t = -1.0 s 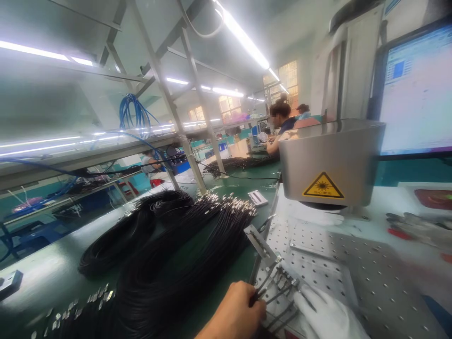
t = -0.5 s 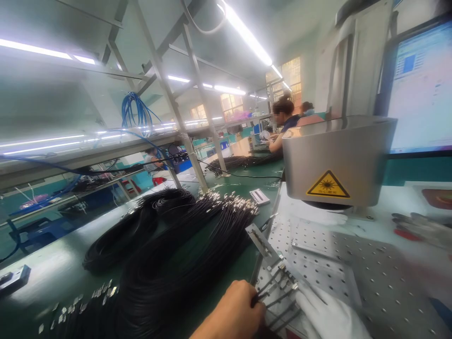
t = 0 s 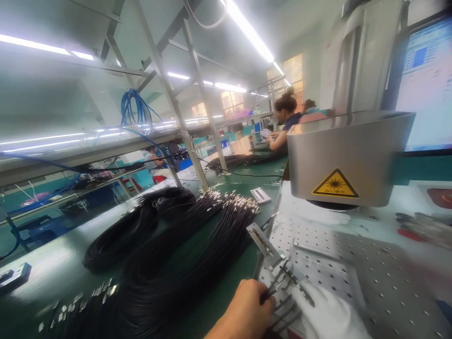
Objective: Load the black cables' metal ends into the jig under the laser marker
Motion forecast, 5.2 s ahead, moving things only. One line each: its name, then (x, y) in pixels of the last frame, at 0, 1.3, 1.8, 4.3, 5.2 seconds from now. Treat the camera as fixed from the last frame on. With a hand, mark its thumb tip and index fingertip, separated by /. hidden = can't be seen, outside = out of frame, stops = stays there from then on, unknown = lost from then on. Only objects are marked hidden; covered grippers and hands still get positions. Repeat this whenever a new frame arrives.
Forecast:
left hand: (271, 300)/(263, 311) (259, 301)/(260, 310) (266, 315)/(263, 311) unknown

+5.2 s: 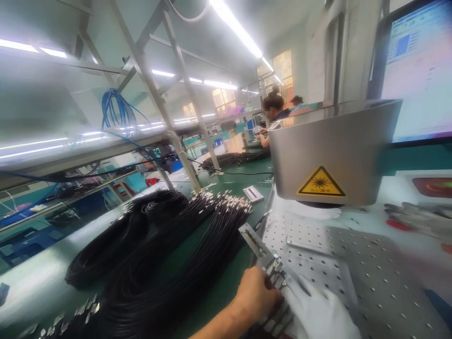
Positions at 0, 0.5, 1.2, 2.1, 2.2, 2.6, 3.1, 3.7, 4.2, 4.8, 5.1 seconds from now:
bunch of black cables with metal ends: (274, 306) (275, 297) (270, 305) (275, 306) (275, 307) (277, 311) (267, 299) (273, 301) (273, 303) (283, 309) (287, 314)
left hand: (276, 300)/(271, 296) (272, 292)/(268, 292) (263, 281)/(266, 295) (268, 290)/(270, 297) (269, 291)/(272, 296) (269, 292)/(270, 292) (253, 283)/(257, 279) (256, 294)/(265, 285) (260, 301)/(272, 286) (276, 310)/(275, 282) (287, 305)/(286, 292)
right hand: (302, 309)/(284, 289) (296, 291)/(283, 278) (302, 305)/(280, 282) (306, 312)/(277, 285) (304, 309)/(276, 282) (299, 303)/(276, 282) (300, 300)/(271, 275) (302, 296)/(274, 279) (297, 294)/(275, 276) (304, 283)/(279, 263) (304, 278)/(283, 259)

